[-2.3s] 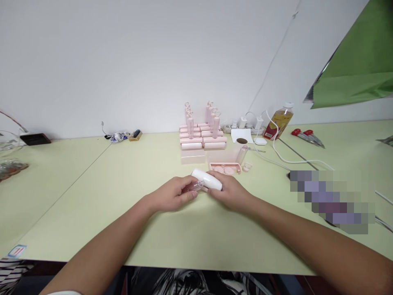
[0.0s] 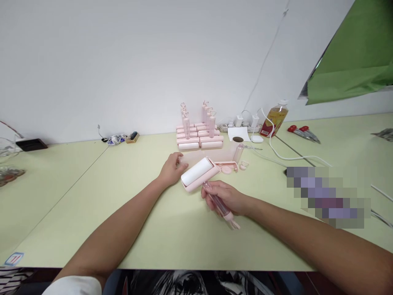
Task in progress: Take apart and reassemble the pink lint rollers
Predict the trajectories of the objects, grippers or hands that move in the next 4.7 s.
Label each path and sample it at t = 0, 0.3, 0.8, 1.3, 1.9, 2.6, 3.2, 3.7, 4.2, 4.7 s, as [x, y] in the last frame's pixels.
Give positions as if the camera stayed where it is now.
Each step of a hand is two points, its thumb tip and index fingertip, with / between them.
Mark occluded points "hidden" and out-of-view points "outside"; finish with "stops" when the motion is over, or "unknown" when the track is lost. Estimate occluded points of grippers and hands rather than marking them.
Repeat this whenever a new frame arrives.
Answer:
pink lint roller: [201, 177] [204, 178] [204, 177] [206, 177] [183, 164] [147, 138] [145, 133] stops
translucent pink roller cover: [190, 158] [197, 160] [197, 161] [202, 169] [183, 171] hidden hidden hidden hidden hidden
left hand: [186, 163]/[183, 155] [188, 164]/[193, 159] [188, 167]/[192, 160] [194, 179]/[198, 172] [177, 170]/[178, 162] [148, 142]/[142, 139] [142, 135]/[139, 136] [142, 133]/[137, 132] unknown

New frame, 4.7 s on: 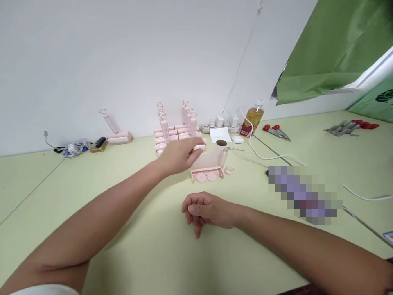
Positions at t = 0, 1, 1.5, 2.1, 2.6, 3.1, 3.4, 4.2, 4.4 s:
white adhesive roll: [220, 150] [171, 208] [179, 208] [183, 209] [177, 203] [166, 207] [172, 203] [176, 205] [180, 209]
round pink end cap: [201, 176] [205, 190] [196, 198] [192, 200] [185, 192] hidden hidden hidden hidden
round pink end cap: [211, 175] [211, 175] [211, 175] [211, 175] [212, 177] [213, 178] [208, 184] [197, 193] [192, 199]
left hand: [197, 149]/[200, 146] [174, 200]/[166, 183] [187, 221]/[189, 201] [191, 222]/[193, 195] [187, 213]/[185, 193] [171, 196]/[162, 187] [172, 197]/[156, 196] [168, 221]/[172, 205] [175, 225]/[179, 207]
right hand: [187, 210]/[186, 214] [203, 195]/[199, 187] [196, 199]/[201, 200] [194, 209]/[197, 204] [199, 204]/[202, 182] [207, 186]/[203, 179] [206, 191]/[203, 183] [199, 203]/[207, 206] [194, 209]/[199, 209]

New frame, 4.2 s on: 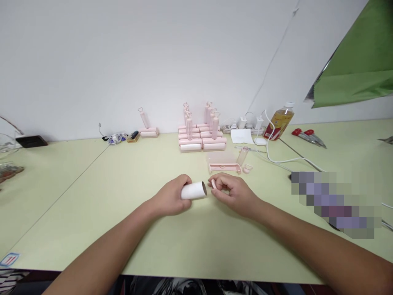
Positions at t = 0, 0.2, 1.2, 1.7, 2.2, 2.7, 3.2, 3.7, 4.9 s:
white adhesive roll: [194, 191] [198, 194] [194, 185] [191, 185] [166, 170] [160, 166] [140, 174] [160, 170] [172, 179]
round pink end cap: [214, 184] [209, 188] [202, 177] [196, 176] hidden hidden hidden hidden hidden
pink roller frame: [225, 167] [225, 167] [225, 167] [225, 167] [178, 183] [114, 206] [126, 202] [204, 171] [206, 198]
left hand: [186, 202]/[191, 191] [192, 206]/[196, 193] [196, 198]/[196, 184] [197, 195]/[195, 173] [175, 171]/[163, 153] [168, 162]/[158, 149] [150, 171]/[145, 165] [166, 163]/[161, 153] [175, 168]/[174, 167]
right hand: [215, 192]/[223, 195] [210, 195]/[215, 196] [216, 197]/[217, 179] [213, 198]/[205, 183] [215, 188]/[207, 177] [209, 199]/[201, 192] [209, 199]/[202, 193] [211, 189]/[205, 173] [214, 186]/[209, 186]

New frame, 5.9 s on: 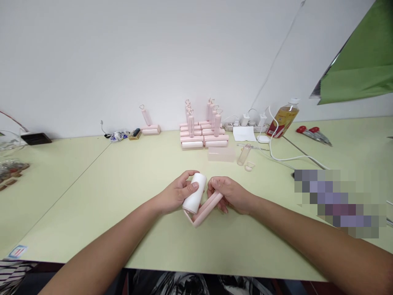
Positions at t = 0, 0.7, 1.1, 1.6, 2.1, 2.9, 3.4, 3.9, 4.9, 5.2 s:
white adhesive roll: [195, 193] [198, 195] [200, 203] [199, 203] [196, 200] [202, 194] [202, 189] [195, 182] [189, 179] [184, 178]
pink roller frame: [207, 209] [207, 200] [214, 204] [211, 201] [211, 195] [213, 189] [209, 187] [197, 189] [191, 185] [190, 184]
clear pink handle tube: [244, 155] [244, 155] [244, 155] [244, 155] [244, 155] [244, 155] [244, 155] [244, 155] [225, 169] [212, 201]
pink heart-loop handle cap: [249, 166] [249, 166] [249, 166] [249, 166] [249, 166] [249, 166] [249, 166] [244, 175] [233, 194] [229, 212]
left hand: [199, 182]/[200, 176] [201, 205]/[214, 187] [208, 213]/[219, 198] [207, 210]/[218, 196] [204, 207]/[215, 190] [205, 201]/[213, 180] [202, 197]/[208, 177] [192, 194]/[197, 177] [195, 190]/[208, 180] [199, 196]/[214, 191]
right hand: [209, 180]/[211, 195] [213, 195]/[205, 193] [212, 200]/[204, 206] [210, 199]/[207, 207] [207, 197]/[210, 206] [203, 195]/[203, 186] [203, 192]/[201, 182] [222, 170]/[220, 165] [215, 184]/[221, 185] [211, 200]/[214, 203]

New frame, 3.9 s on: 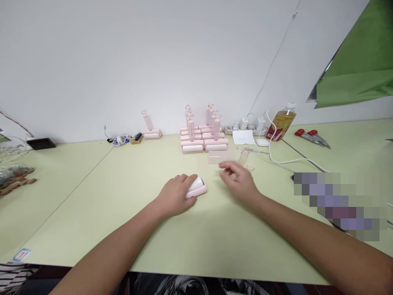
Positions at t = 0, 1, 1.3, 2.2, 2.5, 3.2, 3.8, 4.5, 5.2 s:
white adhesive roll: [195, 184] [189, 181] [185, 180] [185, 180] [185, 180] [185, 180] [190, 179] [187, 174] [190, 178]
pink roller frame: [198, 192] [192, 188] [190, 187] [190, 187] [190, 187] [190, 187] [192, 186] [191, 184] [196, 188]
clear pink handle tube: [244, 157] [224, 173] [211, 203] [210, 200] [209, 202] [209, 203] [209, 184] [205, 191] [209, 198]
pink heart-loop handle cap: [243, 179] [231, 197] [228, 214] [224, 196] [222, 198] [220, 198] hidden hidden hidden
left hand: [192, 197]/[197, 180] [196, 192]/[209, 183] [200, 199]/[214, 194] [209, 210]/[205, 200] [209, 211]/[201, 204] [209, 210]/[203, 204] [198, 188]/[193, 169] [192, 177]/[191, 181] [199, 185]/[195, 182]
right hand: [222, 173]/[220, 168] [216, 186]/[222, 188] [211, 203]/[214, 205] [217, 178]/[222, 190] [218, 178]/[220, 190] [219, 179]/[218, 189] [211, 188]/[205, 184] [209, 198]/[206, 197] [208, 194]/[205, 202]

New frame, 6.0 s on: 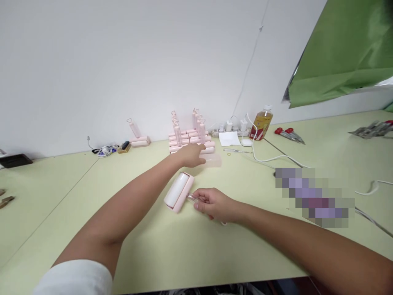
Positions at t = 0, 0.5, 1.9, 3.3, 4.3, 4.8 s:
white adhesive roll: [176, 190] [177, 186] [186, 176] [138, 149] stops
pink roller frame: [184, 194] [185, 192] [190, 184] [137, 144] stops
clear pink handle tube: [199, 202] [201, 201] [203, 202] [129, 135] [131, 133] [131, 133]
pink heart-loop handle cap: [223, 223] [227, 223] [216, 219] [123, 125] stops
translucent pink roller cover: [210, 161] [204, 145] [185, 175] [138, 150] stops
left hand: [205, 162]/[205, 151] [200, 152]/[197, 141] [168, 164]/[171, 162] [141, 153]/[133, 147] [171, 144]/[167, 141] [182, 159]/[179, 151]
right hand: [194, 205]/[195, 207] [195, 203]/[193, 202] [196, 192]/[193, 193] [199, 189]/[196, 192] [197, 193]/[195, 194] [198, 195]/[195, 195]

